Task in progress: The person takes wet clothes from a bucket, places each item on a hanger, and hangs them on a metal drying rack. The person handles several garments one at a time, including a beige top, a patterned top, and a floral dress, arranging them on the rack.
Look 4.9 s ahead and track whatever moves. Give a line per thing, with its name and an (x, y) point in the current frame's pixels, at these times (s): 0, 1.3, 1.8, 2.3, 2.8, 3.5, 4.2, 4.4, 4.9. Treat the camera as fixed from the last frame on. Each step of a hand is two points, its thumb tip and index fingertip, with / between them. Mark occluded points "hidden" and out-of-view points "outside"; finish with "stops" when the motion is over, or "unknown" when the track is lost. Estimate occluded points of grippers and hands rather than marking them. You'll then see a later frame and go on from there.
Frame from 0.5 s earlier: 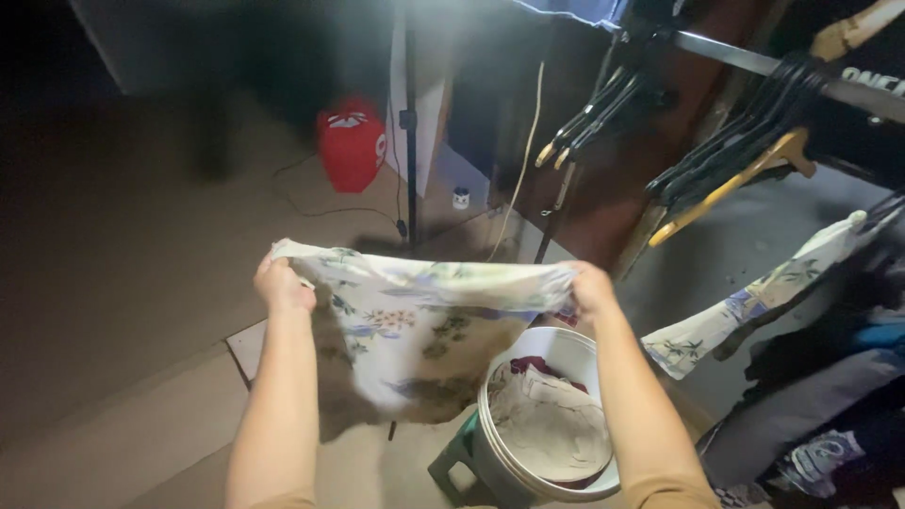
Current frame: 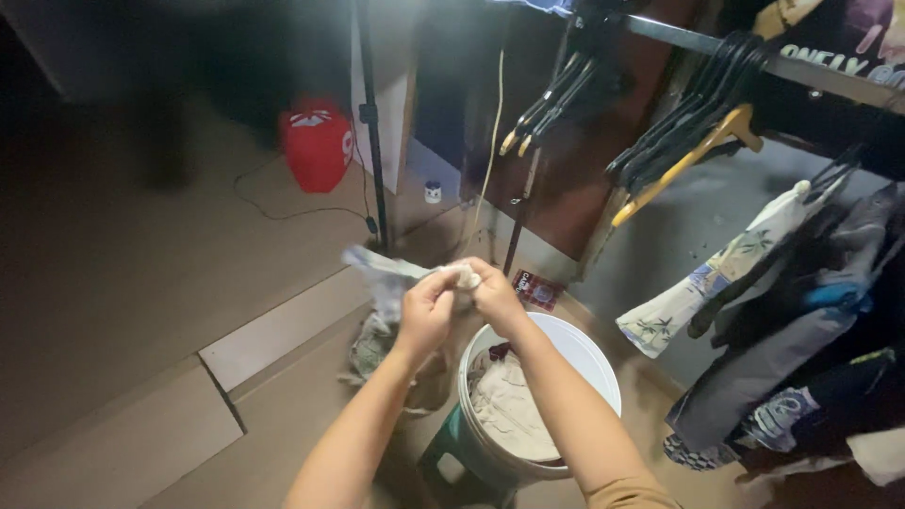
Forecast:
white tropical-print shorts: (399, 318) (731, 450) (775, 481) (713, 474) (674, 421) (730, 279) (721, 234) (720, 229) (746, 202)
white tropical-print tank top: (714, 276) (714, 276) (714, 276) (714, 276) (714, 276) (714, 276) (660, 194) (654, 195) (600, 296)
black plastic hanger: (830, 175) (830, 175) (830, 175) (830, 175) (830, 175) (830, 175) (749, 150) (739, 151) (767, 136)
left hand: (452, 292)/(463, 268) (566, 366)/(554, 364) (610, 328)/(619, 314) (628, 374)/(615, 357) (621, 362)/(603, 345) (734, 260)/(735, 247) (734, 209)/(726, 188) (715, 207)/(701, 198) (779, 125)/(762, 128)
right hand: (452, 289)/(450, 267) outside outside outside (831, 351)/(822, 340) (862, 164)/(868, 142) (854, 161)/(855, 165) (864, 171)/(865, 176) (824, 120)/(837, 113)

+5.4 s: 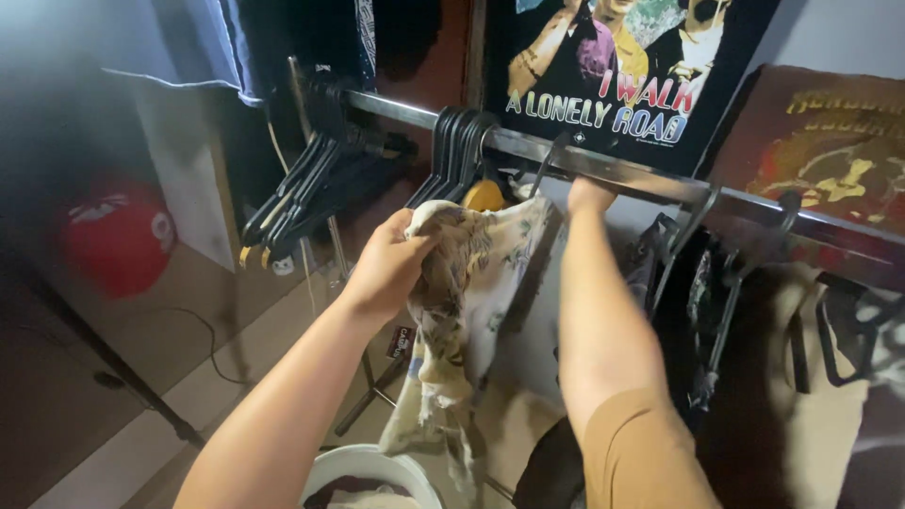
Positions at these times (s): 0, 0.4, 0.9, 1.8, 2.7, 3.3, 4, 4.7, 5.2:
white tropical-print shorts: (481, 276) (482, 285) (504, 309) (582, 352) (599, 340) (594, 356) (581, 348) (568, 375) (532, 353)
white tropical-print tank top: (421, 389) (409, 372) (452, 407) (627, 334) (678, 371) (676, 381) (637, 370) (575, 327) (496, 332)
black plastic hanger: (537, 184) (533, 182) (571, 190) (641, 223) (694, 241) (691, 250) (677, 256) (660, 240) (613, 227)
left hand: (452, 234)/(450, 228) (471, 241)/(466, 235) (485, 251)/(493, 239) (556, 309)/(561, 295) (570, 278)/(556, 237) (624, 274)/(604, 247) (608, 347)/(605, 339) (560, 392)/(564, 354) (481, 382)/(493, 350)
right hand: (574, 153)/(574, 154) (542, 182)/(539, 180) (562, 194)/(561, 204) (630, 230)/(614, 222) (685, 256)/(672, 251) (685, 261)/(672, 254) (654, 278)/(668, 252) (560, 370)/(569, 343) (487, 382)/(503, 338)

